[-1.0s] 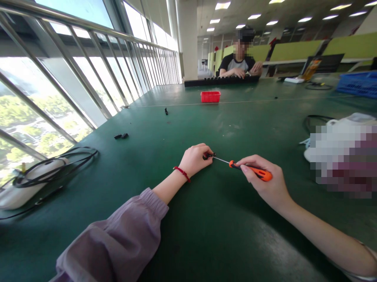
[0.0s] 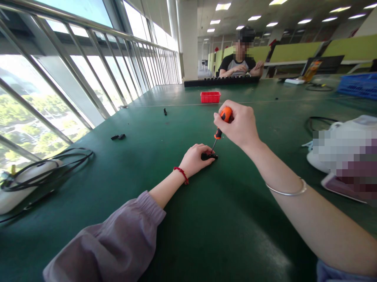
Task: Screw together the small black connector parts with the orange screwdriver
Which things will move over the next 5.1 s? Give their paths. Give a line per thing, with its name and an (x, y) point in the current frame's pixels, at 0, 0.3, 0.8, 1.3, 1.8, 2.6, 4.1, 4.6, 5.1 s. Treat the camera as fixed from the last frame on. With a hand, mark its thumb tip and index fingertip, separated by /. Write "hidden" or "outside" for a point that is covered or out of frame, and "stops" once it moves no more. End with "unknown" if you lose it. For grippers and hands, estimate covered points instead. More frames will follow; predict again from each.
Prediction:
orange and black screwdriver: (220, 132) (217, 132) (217, 132) (216, 131) (217, 132) (218, 133) (227, 131) stops
right hand: (215, 116)/(221, 120) (212, 118)/(219, 122) (213, 118)/(219, 122) (210, 121)/(214, 118) (211, 116)/(218, 125) (213, 121)/(215, 118) (225, 118)/(228, 122) stops

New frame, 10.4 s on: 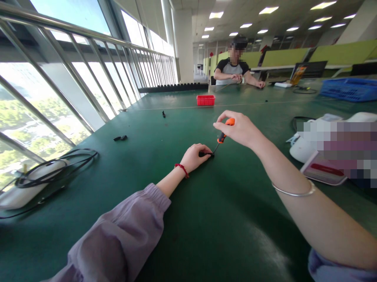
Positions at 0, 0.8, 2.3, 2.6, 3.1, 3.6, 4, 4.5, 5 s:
orange and black screwdriver: (223, 136) (213, 144) (212, 143) (214, 142) (220, 139) (217, 142) stops
small black connector assembly: (208, 154) (205, 148) (207, 149) (207, 150) (195, 145) (121, 159) stops
left hand: (209, 156)/(212, 155) (205, 150)/(206, 149) (206, 150)/(206, 149) (206, 151)/(206, 151) (195, 149)/(195, 149) (125, 160)/(124, 162) (122, 157)/(119, 158) stops
right hand: (217, 126)/(218, 126) (211, 152)/(211, 149) (210, 151)/(208, 150) (211, 151)/(209, 147) (217, 147)/(215, 144) (217, 148)/(213, 147) stops

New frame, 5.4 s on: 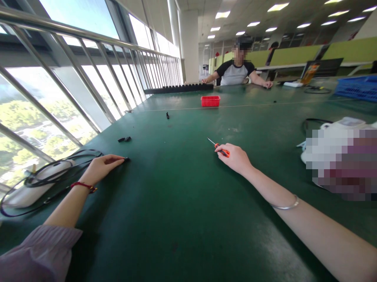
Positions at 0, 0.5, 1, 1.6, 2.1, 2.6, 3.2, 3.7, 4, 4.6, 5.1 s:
orange and black screwdriver: (219, 147) (221, 147) (247, 161) (241, 165) (241, 165) (240, 165) (240, 165) (240, 164) (241, 164) stops
small black connector assembly: (128, 158) (130, 156) (215, 151) stops
right hand: (220, 154)/(216, 153) (219, 155)/(216, 150) (242, 162)/(240, 161) (240, 168)/(241, 168) (239, 169)/(239, 168) (239, 169)/(239, 168) (239, 168)/(239, 167) (235, 166)/(238, 162) (236, 166)/(240, 159) (236, 166)/(240, 159) (239, 166)/(246, 152)

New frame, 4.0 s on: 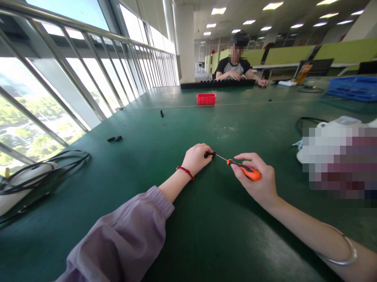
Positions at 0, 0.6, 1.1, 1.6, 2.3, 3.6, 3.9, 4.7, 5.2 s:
right hand: (233, 167)/(237, 161) (233, 168)/(237, 160) (235, 168)/(243, 153) (235, 167)/(238, 158) (236, 168)/(239, 156) (233, 169)/(237, 158) (234, 168)/(237, 157) (233, 168)/(239, 154) (235, 166)/(239, 154)

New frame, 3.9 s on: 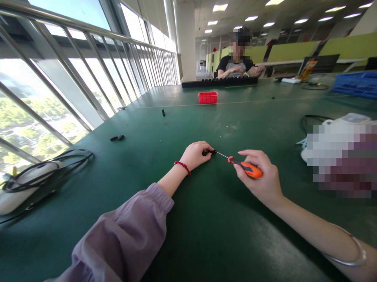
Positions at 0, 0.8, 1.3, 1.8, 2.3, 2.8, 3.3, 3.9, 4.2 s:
right hand: (236, 166)/(240, 156) (236, 167)/(241, 152) (237, 165)/(241, 153) (234, 166)/(237, 156) (237, 166)/(243, 151) (236, 165)/(240, 154) (235, 166)/(240, 153) (235, 168)/(238, 168) (234, 167)/(235, 168)

